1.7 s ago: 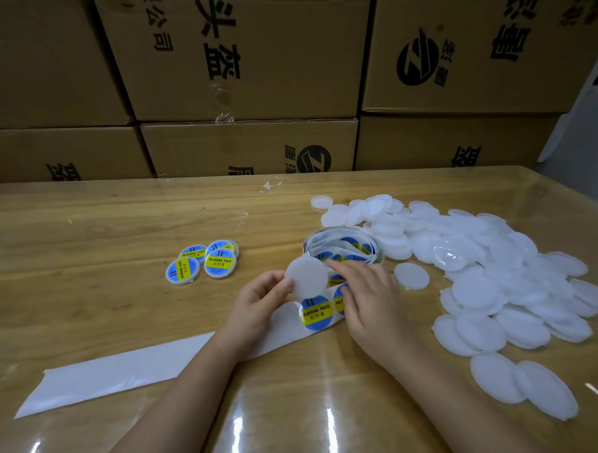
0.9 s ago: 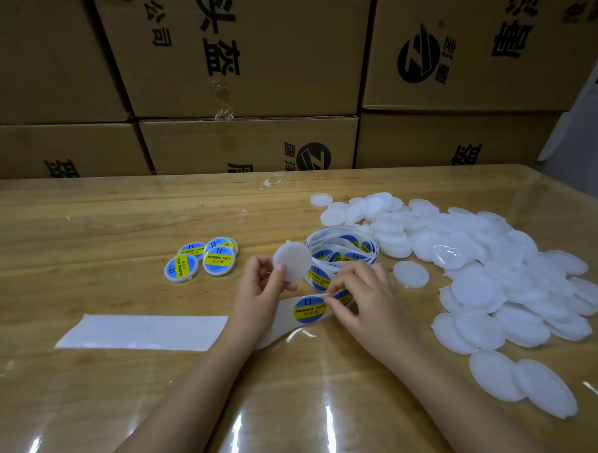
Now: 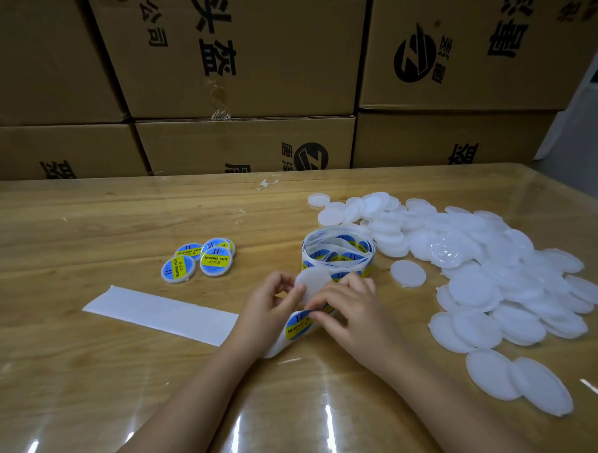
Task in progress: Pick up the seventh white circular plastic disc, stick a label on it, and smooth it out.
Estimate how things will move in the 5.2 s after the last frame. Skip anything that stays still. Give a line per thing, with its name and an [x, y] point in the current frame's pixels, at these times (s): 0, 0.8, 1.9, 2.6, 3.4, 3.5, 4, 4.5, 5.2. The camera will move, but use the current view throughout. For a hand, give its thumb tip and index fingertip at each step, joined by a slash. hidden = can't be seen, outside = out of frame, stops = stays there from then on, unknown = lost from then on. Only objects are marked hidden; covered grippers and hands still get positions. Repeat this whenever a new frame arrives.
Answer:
white plastic disc: [313, 284] [313, 289] [307, 273] [313, 279] [316, 282] [317, 282] [319, 283] [315, 287] [328, 294]
round blue and yellow label: [299, 325] [300, 333] [325, 273] [317, 280] [319, 283] [320, 284] [323, 284] [315, 287] [328, 294]
left hand: [302, 287]/[303, 288] [307, 295]/[309, 296] [296, 280]/[298, 278] [302, 285]/[303, 283] [306, 292]/[306, 286] [307, 292]/[307, 287] [313, 300]/[312, 295] [306, 291]/[307, 262] [318, 304]/[319, 266]
right hand: [308, 311]/[308, 309] [300, 317]/[295, 316] [338, 272]/[338, 264] [327, 279]/[329, 273] [328, 281]/[329, 277] [328, 280]/[330, 279] [326, 279]/[338, 271] [318, 288]/[320, 260] [315, 291]/[343, 288]

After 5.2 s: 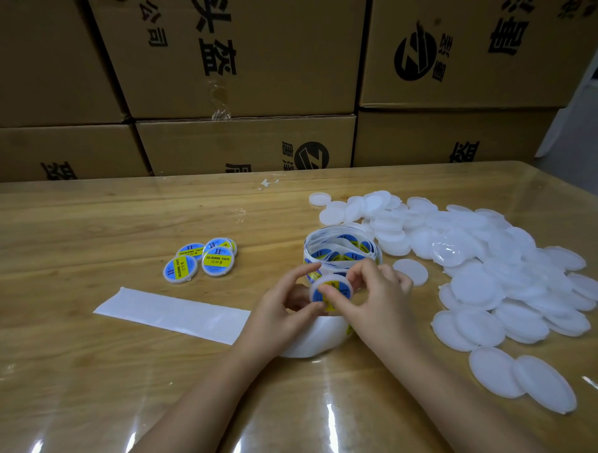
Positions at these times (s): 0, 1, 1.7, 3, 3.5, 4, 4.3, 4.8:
white plastic disc: [331, 293] [322, 275] [330, 293] [326, 308] [324, 307] [318, 302] [314, 301] [308, 298]
round blue and yellow label: [331, 293] [322, 275] [330, 293] [326, 308] [324, 307] [318, 302] [314, 301] [308, 298]
left hand: [321, 303]/[321, 265] [302, 289]/[314, 287] [319, 292]/[319, 299] [311, 287]/[309, 305] [314, 287]/[311, 305] [308, 284]/[306, 303] [298, 283]/[301, 302] [292, 274]/[306, 292]
right hand: [318, 290]/[346, 287] [319, 291]/[329, 255] [326, 276]/[330, 273] [314, 288]/[330, 289] [312, 288]/[323, 286] [311, 292]/[315, 281] [319, 282]/[313, 276] [312, 294]/[309, 271]

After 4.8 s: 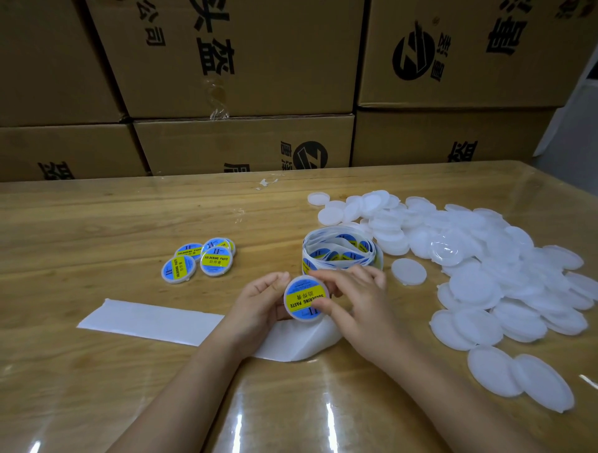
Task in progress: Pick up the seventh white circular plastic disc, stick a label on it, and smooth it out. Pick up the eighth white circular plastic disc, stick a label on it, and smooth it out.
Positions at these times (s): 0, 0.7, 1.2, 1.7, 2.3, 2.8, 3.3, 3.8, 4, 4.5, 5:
white plastic disc: [306, 298] [315, 297] [314, 297] [296, 272] [210, 267] [199, 262] [196, 267] stops
round blue and yellow label: [306, 298] [315, 297] [314, 297] [296, 272] [210, 267] [199, 262] [196, 267] stops
round blue and yellow label: hidden hidden hidden hidden [353, 314] [353, 314] [357, 313] [328, 299] [319, 300] [325, 310] [319, 307]
disc with blue and yellow label: [178, 269] [178, 269] [178, 269] [178, 269] [178, 269] [169, 267] [160, 270] stops
left hand: [291, 274]/[305, 292] [304, 289]/[306, 290] [313, 291]/[307, 289] [285, 271]/[284, 271] [206, 268]/[191, 268] [220, 273]/[210, 283] [288, 263]/[288, 275] [313, 304]/[323, 282] [301, 302]/[313, 285] [311, 300]/[324, 290] [304, 295]/[309, 276]
right hand: [311, 294]/[307, 270] [313, 288]/[322, 280] [325, 278]/[323, 277] [327, 285]/[322, 271] [334, 285]/[329, 285] [368, 265]/[356, 259] [395, 274]/[372, 249] [373, 273]/[360, 253] [366, 276]/[357, 257] [356, 277]/[361, 258] [396, 275]/[406, 254]

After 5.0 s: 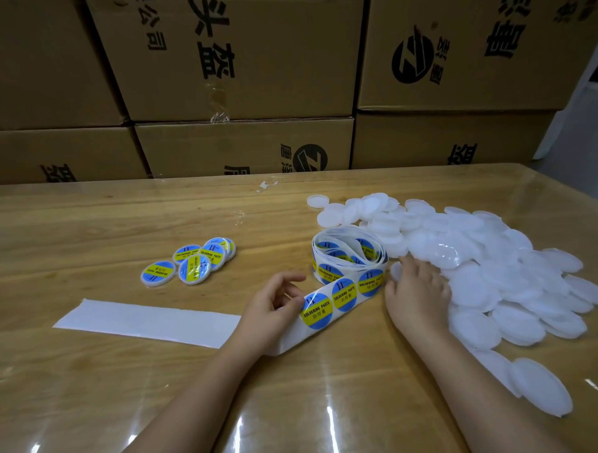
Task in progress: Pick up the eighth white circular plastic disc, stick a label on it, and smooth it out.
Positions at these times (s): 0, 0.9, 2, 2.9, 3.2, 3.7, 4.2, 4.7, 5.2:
white plastic disc: [404, 272] [394, 251] [287, 273] [312, 296] [311, 297] [308, 291] [304, 277] [307, 278] [312, 282]
round blue and yellow label: [317, 310] [318, 310] [314, 316] [297, 333] [300, 337] [303, 337] [330, 264] [318, 279] [315, 284]
left hand: [302, 298]/[307, 279] [295, 303]/[312, 308] [279, 261]/[286, 285] [309, 301]/[301, 320] [308, 310]/[298, 319] [308, 290]/[296, 311] [300, 288]/[299, 297] [306, 296]/[311, 304] [311, 298]/[316, 302]
right hand: [394, 278]/[404, 257] [383, 254]/[399, 240] [323, 295]/[322, 299] [311, 312]/[306, 312] [304, 325]/[288, 317] [305, 310]/[305, 312] [348, 271]/[347, 269] [333, 280]/[333, 276] [327, 285]/[331, 279]

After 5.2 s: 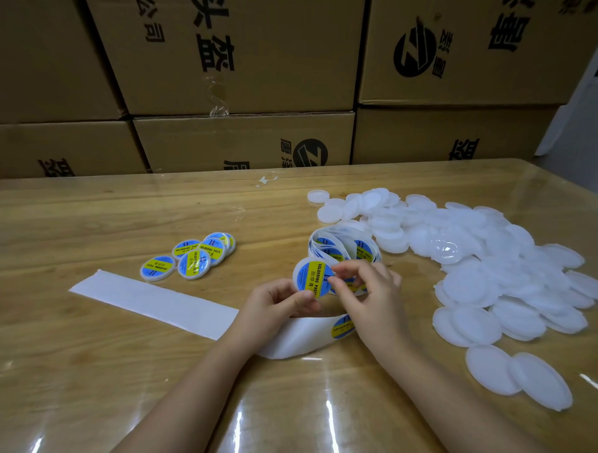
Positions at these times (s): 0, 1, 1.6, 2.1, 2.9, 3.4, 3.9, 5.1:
round blue and yellow label: [315, 278] [318, 279] [319, 278] [302, 271] [302, 270] [306, 283] [304, 280] [313, 281]
left hand: [311, 293]/[316, 297] [315, 295]/[318, 302] [319, 296]/[315, 306] [297, 279]/[302, 302] [295, 281]/[297, 304] [299, 283]/[301, 305] [291, 273]/[296, 300] [303, 286]/[307, 279]
right hand: [328, 280]/[332, 274] [329, 278]/[336, 269] [333, 275]/[345, 267] [331, 276]/[313, 273] [327, 280]/[306, 280] [322, 280]/[300, 269] [334, 273]/[316, 276] [319, 281]/[320, 261]

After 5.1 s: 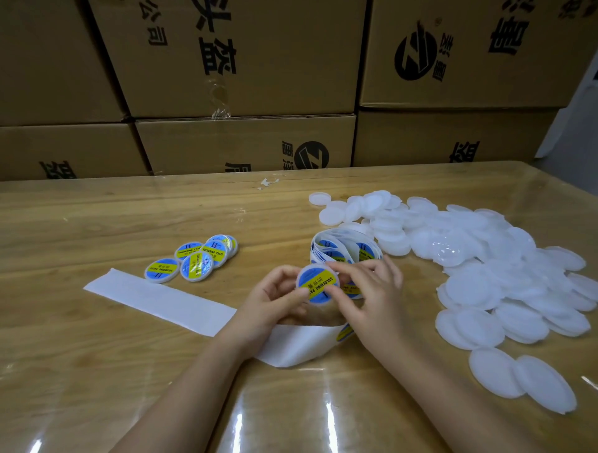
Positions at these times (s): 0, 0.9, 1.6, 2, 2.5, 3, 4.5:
white plastic disc: [317, 284] [311, 295] [317, 291] [314, 285] [319, 286] [319, 285] [207, 256]
round blue and yellow label: [317, 284] [311, 295] [317, 291] [314, 285] [319, 286] [319, 285] [207, 256]
left hand: [306, 289]/[310, 282] [300, 278]/[309, 292] [307, 290]/[311, 291] [303, 285]/[302, 274] [309, 292]/[308, 287] [313, 299]/[314, 278] [194, 253]/[194, 245]
right hand: [322, 284]/[323, 263] [314, 295]/[312, 268] [321, 289]/[319, 269] [320, 288]/[319, 262] [329, 280]/[329, 268] [319, 294]/[318, 256] [341, 279]/[327, 275]

